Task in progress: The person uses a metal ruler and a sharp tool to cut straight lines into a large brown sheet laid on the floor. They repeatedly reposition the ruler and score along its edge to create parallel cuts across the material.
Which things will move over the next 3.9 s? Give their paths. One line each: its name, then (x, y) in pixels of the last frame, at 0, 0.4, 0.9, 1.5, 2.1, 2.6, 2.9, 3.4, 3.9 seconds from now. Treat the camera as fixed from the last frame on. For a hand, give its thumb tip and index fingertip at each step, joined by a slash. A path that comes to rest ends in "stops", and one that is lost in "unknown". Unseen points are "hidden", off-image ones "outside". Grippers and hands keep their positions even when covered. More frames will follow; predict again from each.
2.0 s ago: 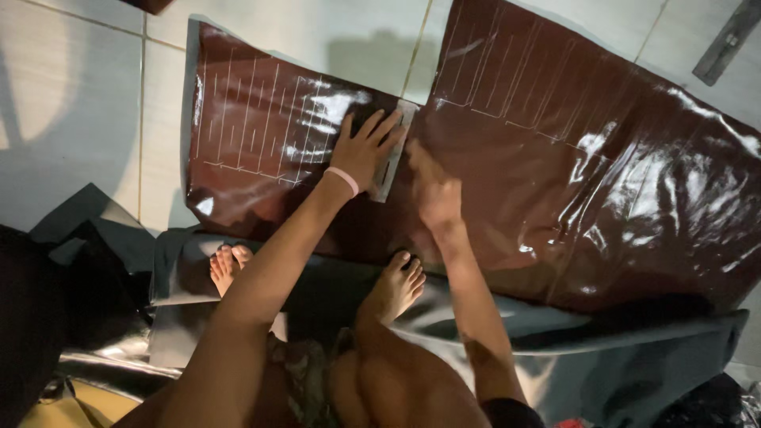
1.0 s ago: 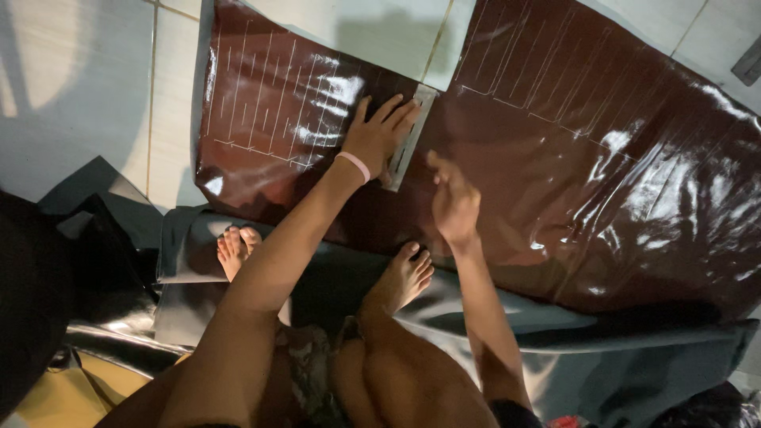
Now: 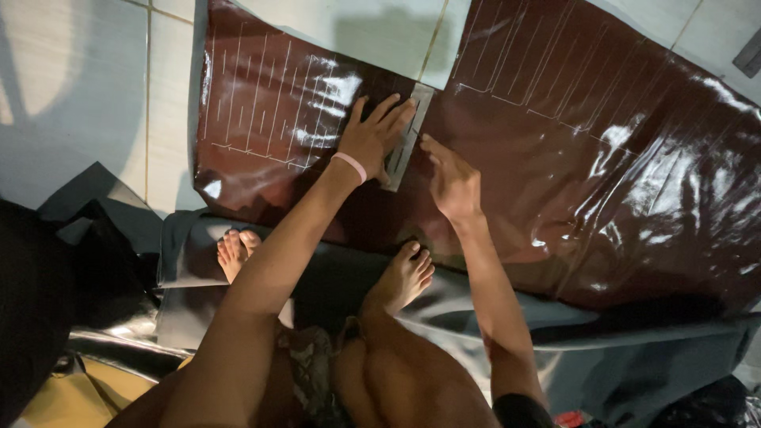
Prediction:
slotted metal ruler: (407, 137) (406, 137) (405, 137) (407, 135) (424, 146) (426, 143) stops
thin pointed scoring tool: (419, 138) (407, 160) (411, 154) (394, 183) (472, 205) stops
left hand: (384, 183)/(401, 134) (384, 177)/(410, 107) (379, 164)/(407, 107) (384, 183)/(408, 108) (405, 187)/(428, 119) (403, 181)/(423, 125) (404, 180)/(424, 123) (405, 180)/(423, 123) (404, 189)/(422, 122)
right hand: (440, 162)/(429, 144) (430, 182)/(416, 164) (431, 176)/(420, 159) (418, 191)/(402, 183) (408, 201)/(429, 165) (405, 195)/(428, 163) stops

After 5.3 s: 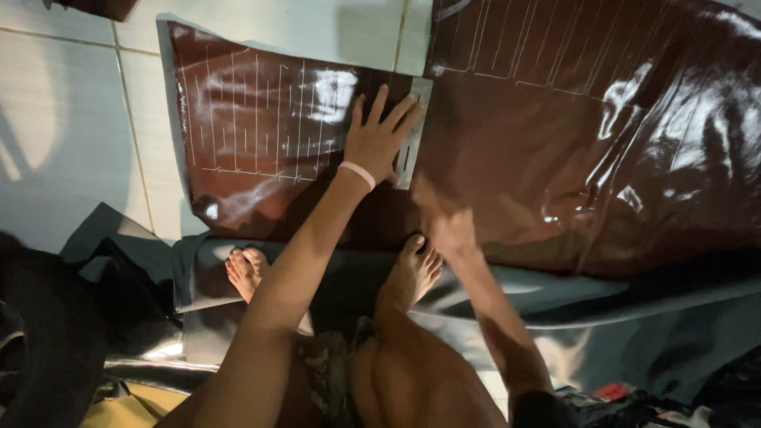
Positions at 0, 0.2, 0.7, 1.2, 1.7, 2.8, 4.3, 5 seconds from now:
slotted metal ruler: (413, 133) (414, 133) (413, 134) (413, 133) (413, 133) (441, 127) (436, 123) (432, 124)
thin pointed scoring tool: hidden (410, 198) (425, 187) (422, 117) (419, 154) (497, 190) stops
left hand: (395, 181)/(420, 105) (396, 183)/(420, 105) (396, 182)/(419, 105) (395, 183)/(411, 103) (394, 184)/(410, 102) (422, 185)/(445, 102) (418, 165)/(434, 107) (416, 167)/(428, 107)
right hand: (431, 197)/(421, 180) (427, 218)/(416, 206) (442, 199)/(432, 188) (439, 134)/(432, 123) (441, 168)/(430, 156) (444, 177)/(457, 151) (423, 186)/(439, 153) (420, 185)/(434, 154)

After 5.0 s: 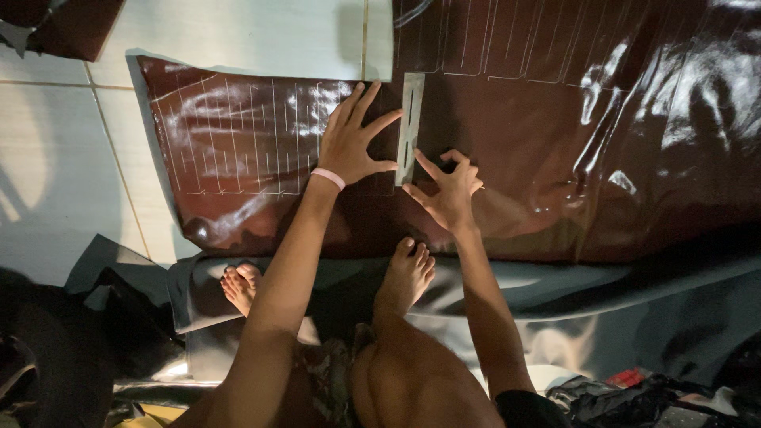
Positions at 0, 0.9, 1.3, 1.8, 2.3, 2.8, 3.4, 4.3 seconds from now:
thin pointed scoring tool: (480, 187) (481, 187) (487, 182) (444, 80) (425, 103) (404, 191) (418, 107) (418, 96)
left hand: (397, 174)/(402, 114) (398, 179)/(400, 115) (398, 175)/(401, 118) (399, 174)/(415, 105) (399, 174)/(414, 105) (399, 175)/(413, 108) (399, 174)/(403, 99) (400, 174)/(405, 96)
right hand: (404, 191)/(415, 159) (403, 193)/(415, 159) (426, 171)/(458, 135) (457, 105)/(452, 89) (440, 134)/(432, 112) (431, 217)/(413, 198) (439, 129)/(427, 110) (434, 112)/(424, 96)

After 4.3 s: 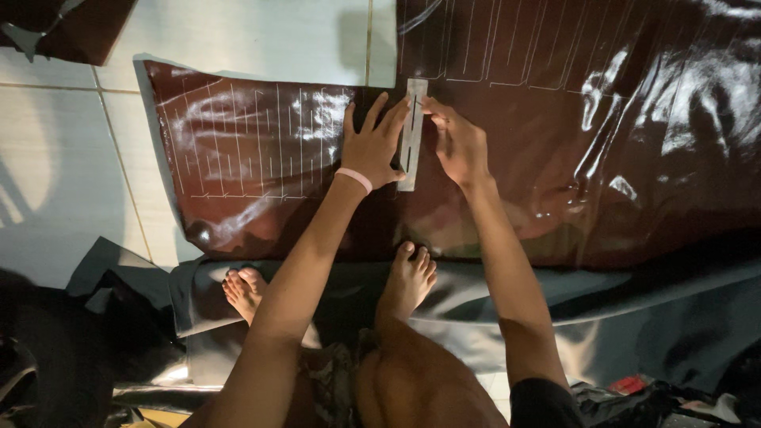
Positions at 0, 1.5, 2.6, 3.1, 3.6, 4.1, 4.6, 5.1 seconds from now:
slotted metal ruler: (411, 134) (411, 135) (429, 135) stops
thin pointed scoring tool: (421, 102) (425, 166) (493, 188) (498, 168) (498, 158) (468, 111) (449, 133) (428, 199)
left hand: (403, 179)/(408, 102) (402, 181)/(407, 109) (418, 187)/(434, 113) (420, 188)/(440, 128) (419, 189)/(441, 133) (419, 189)/(437, 134) (419, 184)/(436, 114) (419, 185)/(437, 113)
right hand: (437, 118)/(427, 102) (441, 184)/(435, 178) (424, 195)/(438, 159) (482, 163)/(478, 155) (493, 162)/(481, 153) (481, 130)/(478, 114) (453, 165)/(452, 142) (452, 226)/(438, 201)

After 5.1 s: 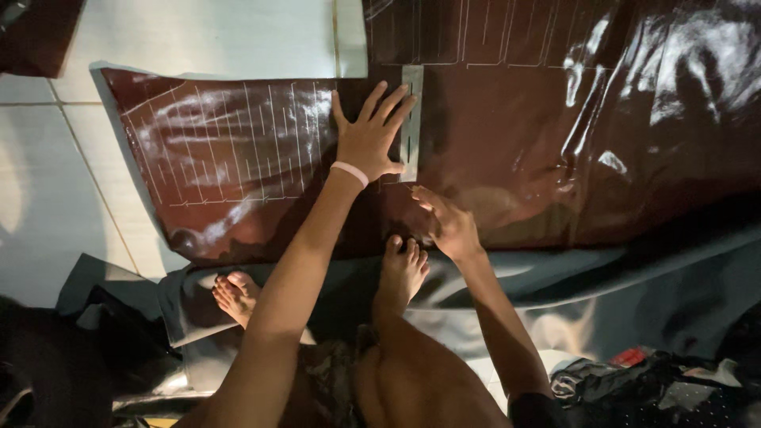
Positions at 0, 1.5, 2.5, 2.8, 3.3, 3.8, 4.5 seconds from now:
slotted metal ruler: (410, 124) (411, 124) (442, 107) stops
thin pointed scoring tool: (411, 188) (450, 161) hidden hidden hidden hidden hidden
left hand: (402, 174)/(413, 99) (405, 173)/(408, 95) (463, 186)/(469, 171) (416, 215)/(417, 206) (524, 238)/(509, 196) (531, 236)/(521, 189) (540, 184)/(542, 167)
right hand: (438, 213)/(421, 189) (465, 187)/(458, 174) (549, 240)/(566, 234) (587, 249)/(601, 236) (733, 180)/(749, 169) (624, 129)/(626, 128) (701, 119)/(707, 127)

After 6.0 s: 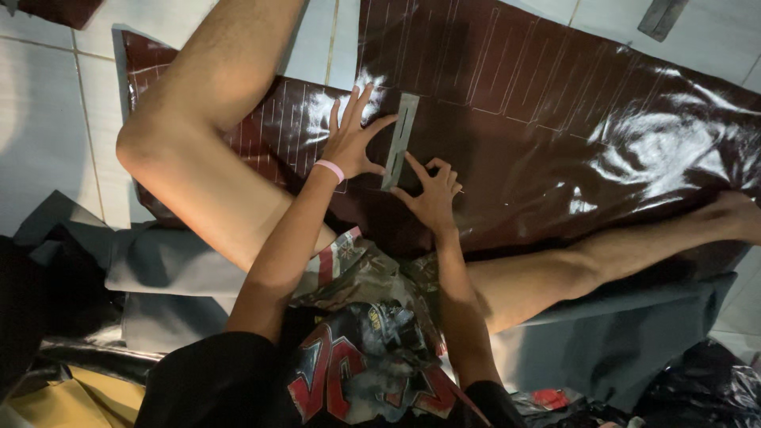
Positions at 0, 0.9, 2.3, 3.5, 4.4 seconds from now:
thin pointed scoring tool: (460, 191) (460, 191) (502, 151) (393, 192) (386, 197)
left hand: (382, 179)/(396, 120) (383, 178)/(397, 118) (379, 180)/(397, 117) (383, 185)/(405, 107) (383, 185)/(405, 108)
right hand: (391, 193)/(407, 156) (389, 196)/(406, 156) (497, 141)/(496, 134) (405, 209)/(398, 196) (404, 215)/(393, 198)

